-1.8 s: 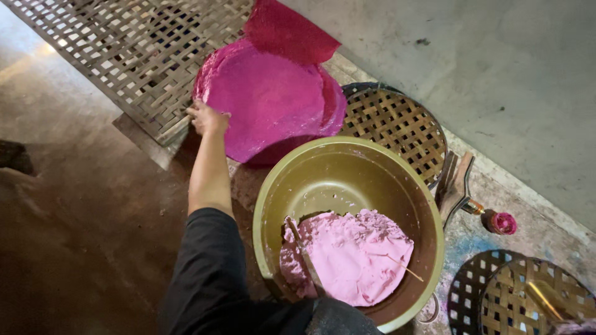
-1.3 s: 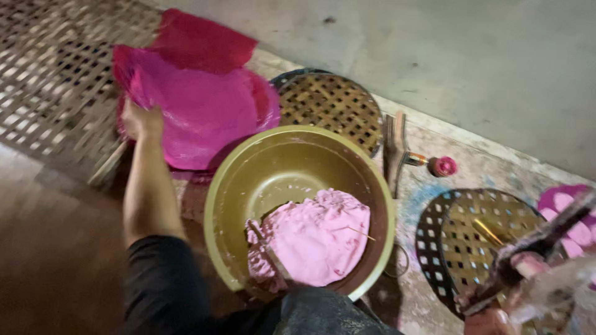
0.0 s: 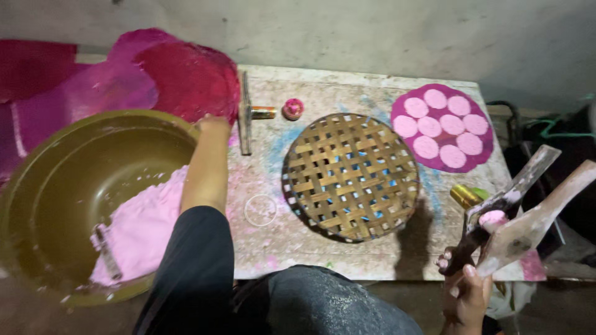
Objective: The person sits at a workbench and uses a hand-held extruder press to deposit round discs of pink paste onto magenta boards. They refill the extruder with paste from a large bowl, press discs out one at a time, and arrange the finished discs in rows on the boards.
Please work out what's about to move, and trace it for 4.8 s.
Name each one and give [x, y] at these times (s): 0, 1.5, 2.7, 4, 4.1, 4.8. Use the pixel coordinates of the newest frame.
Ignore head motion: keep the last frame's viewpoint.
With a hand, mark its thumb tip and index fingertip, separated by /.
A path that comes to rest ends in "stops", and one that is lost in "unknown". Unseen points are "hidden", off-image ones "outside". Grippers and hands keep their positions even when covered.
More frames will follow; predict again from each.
dark red round mesh mat: [191, 82] [353, 164] [352, 157] stops
white plastic ring mold: [260, 210] [260, 210] [322, 185] stops
dark-handled extruder with brass barrel: [489, 216] [495, 213] [375, 172] [324, 165] [320, 166] [328, 168]
wooden-handled white plunger: [521, 233] [523, 231] [409, 170] [341, 156] [335, 157] [342, 156]
left hand: [226, 123]/[220, 115] [350, 222]/[351, 217] [308, 183]/[302, 180] [271, 123]/[285, 134] [264, 121]/[279, 132] [271, 122]/[287, 132]
right hand: [468, 270]/[481, 239] [480, 265]/[490, 234] [423, 213]/[394, 200] [359, 166]/[363, 168] [353, 168]/[352, 165] [359, 164]/[361, 172]

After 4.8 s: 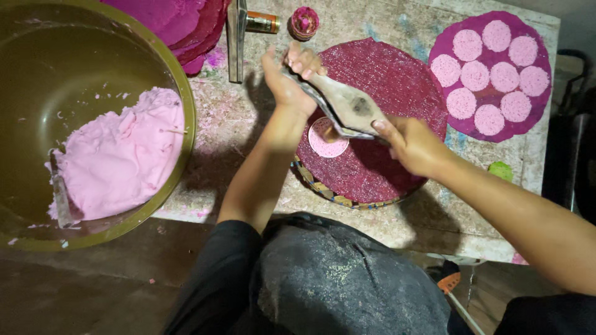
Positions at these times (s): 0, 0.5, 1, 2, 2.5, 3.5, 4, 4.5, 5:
white plastic ring mold: [329, 137] [329, 137] [338, 96] [330, 91] stops
dark-handled extruder with brass barrel: [335, 119] [373, 109] [457, 141] [54, 187] outside outside [85, 176] [24, 141] [24, 148]
wooden-handled white plunger: [357, 106] [407, 113] [489, 133] [201, 249] outside outside [92, 117] outside outside
flat metal spatula knife: [60, 191] [60, 191] hidden hidden [75, 189] [126, 173] [123, 175] [119, 177] [119, 138]
left hand: [271, 42]/[290, 60] [329, 144]/[316, 98] [347, 134]/[343, 61] [107, 218]/[131, 201] outside outside [103, 164]/[84, 138] [52, 137]/outside [30, 130]/outside
right hand: [375, 121]/[375, 127] [424, 154]/[395, 147] [462, 195]/[436, 175] [230, 216]/[228, 195] [77, 180]/[90, 164] [152, 170]/[150, 165] [110, 174]/[86, 159] [147, 166]/[106, 148] [141, 139]/[124, 127]

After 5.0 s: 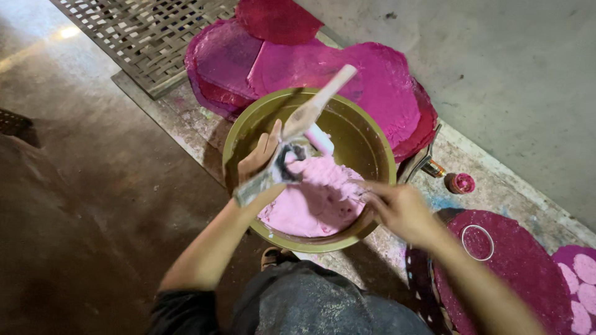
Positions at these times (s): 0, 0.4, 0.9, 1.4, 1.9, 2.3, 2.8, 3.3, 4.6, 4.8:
dark-handled extruder with brass barrel: [287, 163] [289, 192] [288, 188] [281, 180] [291, 189] [291, 183] [283, 176] [277, 164] [356, 216] [379, 246]
wooden-handled white plunger: [305, 115] [326, 161] [321, 152] [316, 141] [337, 160] [334, 145] [315, 133] [292, 110] [473, 205] [459, 298]
flat metal spatula knife: [359, 193] hidden hidden hidden hidden hidden [324, 169] [291, 137] [292, 181] [292, 186]
left hand: [296, 156]/[289, 130] [310, 192]/[308, 164] [296, 187]/[304, 151] [295, 181]/[298, 145] [320, 196]/[317, 158] [308, 191]/[308, 149] [301, 176]/[296, 145] [290, 160]/[278, 134] [361, 235]/[374, 225] [390, 265]/[400, 256]
right hand: [362, 199]/[351, 186] [351, 206]/[347, 192] [347, 203]/[340, 189] [356, 201]/[342, 182] [341, 195]/[339, 186] [341, 191]/[338, 180] [365, 185]/[356, 174] [327, 186]/[314, 143] [482, 212]/[450, 173] [459, 309]/[455, 273]

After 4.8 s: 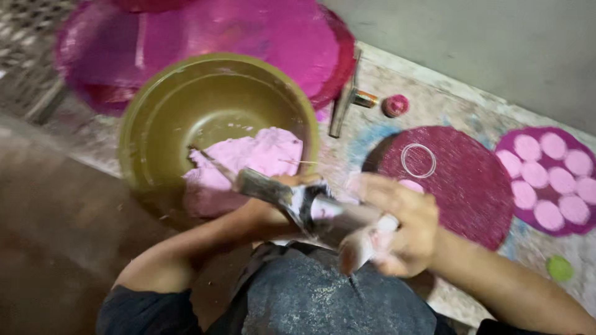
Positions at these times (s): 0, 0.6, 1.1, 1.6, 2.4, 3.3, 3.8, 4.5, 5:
dark red round mesh mat: [452, 186] [452, 186] [434, 194] [454, 183] stops
white plastic ring mold: [418, 161] [418, 161] [418, 161] [403, 189] stops
dark-handled extruder with brass barrel: [305, 205] [407, 196] [514, 233] [483, 215] [414, 181] [403, 176] [413, 179] [480, 208] [496, 231]
wooden-handled white plunger: [368, 237] [460, 222] [558, 275] [522, 254] [448, 183] [428, 178] [440, 177] [510, 231] [526, 256]
left hand: [319, 219]/[329, 207] [399, 199]/[416, 169] [372, 180]/[370, 157] [384, 209]/[397, 189] [390, 121]/[399, 121] [379, 113]/[386, 119] [392, 113]/[401, 118] [380, 188]/[390, 176] [385, 191]/[385, 191]
right hand: [373, 246]/[357, 215] [448, 283]/[428, 235] [478, 293]/[487, 256] [469, 282]/[463, 247] [470, 213]/[449, 240] [444, 204]/[435, 226] [455, 202]/[450, 225] [507, 258]/[475, 231] [512, 285]/[485, 250]

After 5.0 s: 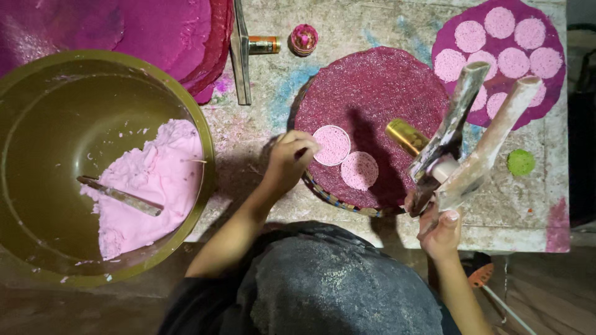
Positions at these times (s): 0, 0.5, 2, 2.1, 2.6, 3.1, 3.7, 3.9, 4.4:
white plastic ring mold: [330, 145] [330, 146] [336, 107] [336, 107] [336, 107] [336, 107] [337, 107] [340, 105] [372, 79]
dark-handled extruder with brass barrel: [435, 160] [440, 166] [334, 104] [340, 100] [330, 100] [346, 90] [424, 84] [476, 117] [411, 173]
wooden-handled white plunger: [468, 179] [472, 185] [357, 91] [364, 87] [350, 87] [365, 76] [448, 83] [500, 122] [443, 171]
left hand: [317, 149]/[317, 149] [326, 167]/[326, 118] [271, 40]/[291, 57] [280, 38]/[298, 55] [273, 28]/[290, 48] [283, 18]/[302, 36] [347, 130]/[328, 80] [349, 126]/[334, 73] [403, 180]/[412, 158]
right hand: [454, 218]/[430, 180] [458, 221]/[431, 189] [380, 100]/[391, 129] [387, 96]/[399, 120] [374, 97]/[376, 112] [383, 89]/[387, 98] [462, 125]/[427, 124] [497, 160]/[455, 150] [443, 218]/[452, 202]

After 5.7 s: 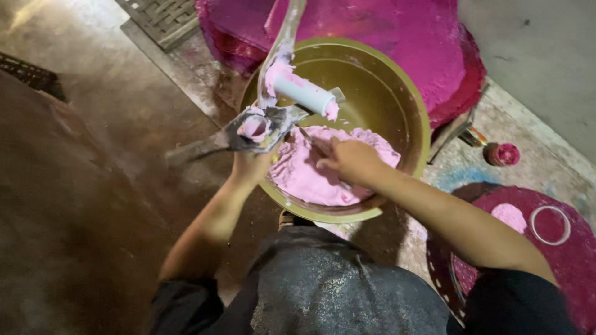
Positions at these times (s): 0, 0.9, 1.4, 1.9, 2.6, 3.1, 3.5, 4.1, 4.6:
dark-handled extruder with brass barrel: [254, 128] [264, 128] [322, 154] [300, 122] [323, 145] [298, 136] [306, 145] [285, 123] [299, 122]
wooden-handled white plunger: [276, 74] [275, 75] [361, 123] [321, 62] [360, 90] [326, 98] [345, 111] [304, 64] [301, 46]
flat metal spatula knife: [317, 149] [353, 181] [355, 178] [358, 174] [399, 150] [355, 142] [358, 153] [333, 100] [337, 117]
left hand: [281, 132]/[278, 130] [284, 127]/[272, 109] [338, 160]/[338, 126] [314, 121]/[304, 89] [325, 128]/[322, 98] [321, 153]/[320, 126] [327, 156]/[329, 134] [313, 129]/[303, 108] [310, 118]/[298, 96]
right hand: [323, 159]/[335, 143] [367, 192]/[359, 181] [380, 168]/[367, 153] [365, 174]/[362, 146] [403, 160]/[397, 149] [420, 170]/[411, 157] [393, 177]/[382, 160] [393, 155]/[379, 115] [367, 167]/[357, 142]

